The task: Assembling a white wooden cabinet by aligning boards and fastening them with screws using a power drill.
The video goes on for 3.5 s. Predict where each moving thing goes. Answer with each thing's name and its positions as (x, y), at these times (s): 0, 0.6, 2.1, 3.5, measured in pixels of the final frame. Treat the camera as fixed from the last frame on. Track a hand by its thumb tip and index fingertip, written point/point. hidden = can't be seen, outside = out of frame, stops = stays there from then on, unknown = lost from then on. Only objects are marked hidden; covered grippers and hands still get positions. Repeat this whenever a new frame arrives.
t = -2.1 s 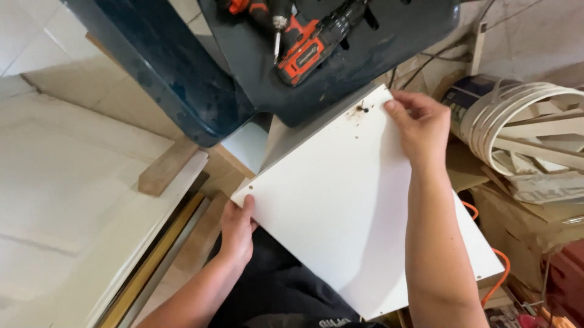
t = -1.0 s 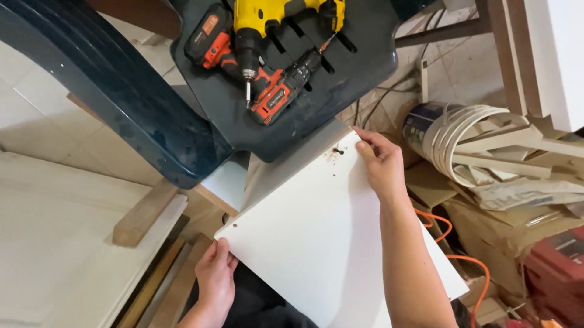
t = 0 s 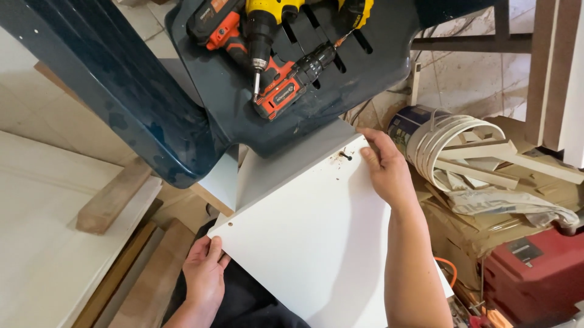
right hand: (363, 147)/(360, 130) (364, 146)/(365, 140) (371, 146)/(369, 145) (372, 145)/(371, 149)

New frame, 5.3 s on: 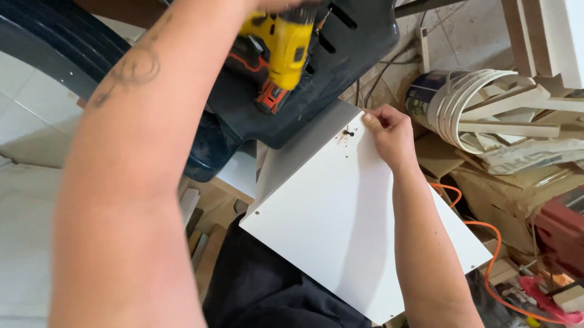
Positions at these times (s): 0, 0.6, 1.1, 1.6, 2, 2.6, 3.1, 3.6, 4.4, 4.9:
white cabinet panel assembly: (360, 217) (362, 221) (367, 229) (395, 236) stops
yellow cordless drill: hidden hidden (306, 55) (311, 187) (319, 163) (308, 159) (310, 159) (314, 157) (315, 149) (314, 168)
right hand: (364, 116)/(366, 119) (362, 120)/(364, 124) (360, 121)/(364, 129) (355, 120)/(353, 122) (354, 119)/(350, 122) stops

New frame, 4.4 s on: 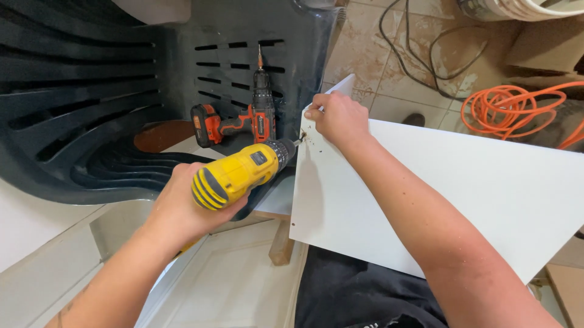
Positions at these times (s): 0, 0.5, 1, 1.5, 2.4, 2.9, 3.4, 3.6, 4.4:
white cabinet panel assembly: (425, 199) (426, 198) (424, 199) (423, 199) (424, 198) (394, 202) (373, 204) (370, 201) (365, 199)
yellow cordless drill: (230, 179) (246, 188) (252, 186) (258, 182) (264, 170) (201, 172) (226, 101) (238, 95) (268, 106)
left hand: (240, 208)/(231, 183) (243, 211)/(244, 188) (250, 208)/(251, 185) (253, 204)/(253, 183) (255, 196)/(257, 185) (212, 182)/(207, 195) (219, 103)/(205, 95) (233, 99)/(220, 88) unknown
right hand: (310, 114)/(314, 116) (310, 113)/(313, 116) (308, 112)/(313, 115) (308, 112)/(310, 114) (311, 110)/(315, 112) (332, 110)/(332, 103) (324, 113)/(319, 113) (325, 113)/(320, 116) (324, 112)/(332, 106)

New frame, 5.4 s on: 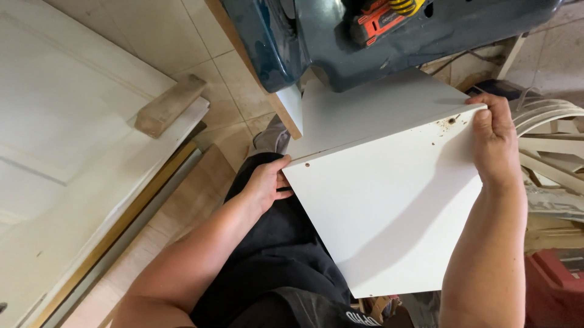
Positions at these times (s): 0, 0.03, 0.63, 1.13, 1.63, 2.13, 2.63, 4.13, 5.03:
yellow cordless drill: (406, 6) (406, 6) (406, 6) (406, 6) (406, 6) (406, 6) hidden outside hidden
left hand: (289, 157)/(298, 165) (289, 157)/(292, 162) (292, 170)/(289, 160) (292, 167)/(291, 162) (291, 167)/(290, 163) (295, 171)/(293, 167) (297, 171)/(291, 168) outside unknown
right hand: (482, 109)/(472, 108) (483, 108)/(472, 107) (485, 110)/(472, 105) (483, 111)/(475, 98) (486, 251)/(480, 269) (457, 282)/(436, 278) (443, 274)/(428, 269) (438, 271)/(427, 278) (439, 272)/(432, 273)

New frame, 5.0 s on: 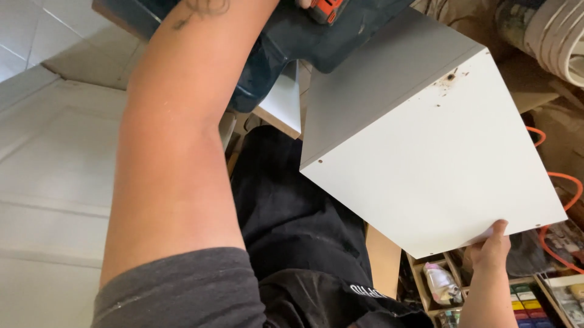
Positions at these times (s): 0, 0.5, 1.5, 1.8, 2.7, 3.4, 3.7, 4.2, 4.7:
white cabinet panel assembly: (438, 159) (443, 153) (436, 157) (440, 161) (430, 156) (422, 167) (410, 166) (408, 165) (414, 169)
orange and black cordless drill: hidden hidden (263, 225) (282, 224) (285, 225) (266, 224) (270, 226) (272, 225) (276, 227)
right hand: (504, 221)/(499, 222) (497, 217)/(492, 221) (496, 218)/(496, 221) (501, 222)/(490, 227) (493, 221)/(490, 221) (484, 218)/(486, 217) (476, 214)/(469, 211) (474, 213)/(465, 212) (476, 216)/(476, 220)

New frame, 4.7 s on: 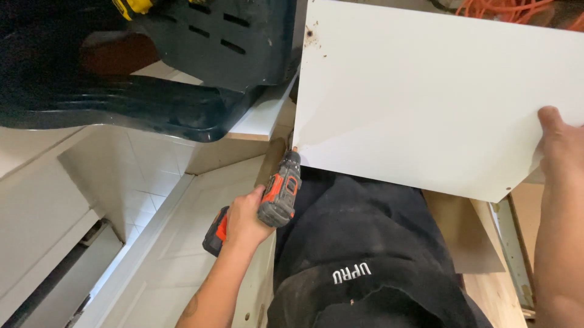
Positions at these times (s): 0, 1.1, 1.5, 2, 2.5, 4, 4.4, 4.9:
white cabinet panel assembly: (433, 100) (444, 89) (435, 94) (445, 97) (435, 124) (434, 93) stops
orange and black cordless drill: (266, 202) (241, 17) (229, 14) (229, 26) stops
left hand: (274, 212)/(265, 208) (236, 27)/(227, 2) (216, 11)/outside outside outside (295, 158)/(294, 161) (287, 150)/(283, 155) (295, 155)/(293, 160)
right hand: (544, 109)/(560, 113) (553, 98)/(578, 97) (557, 84)/(580, 91) (571, 83)/outside (557, 103)/(530, 114) (541, 107)/(572, 94) (544, 107)/(581, 92) (541, 103)/(575, 94)

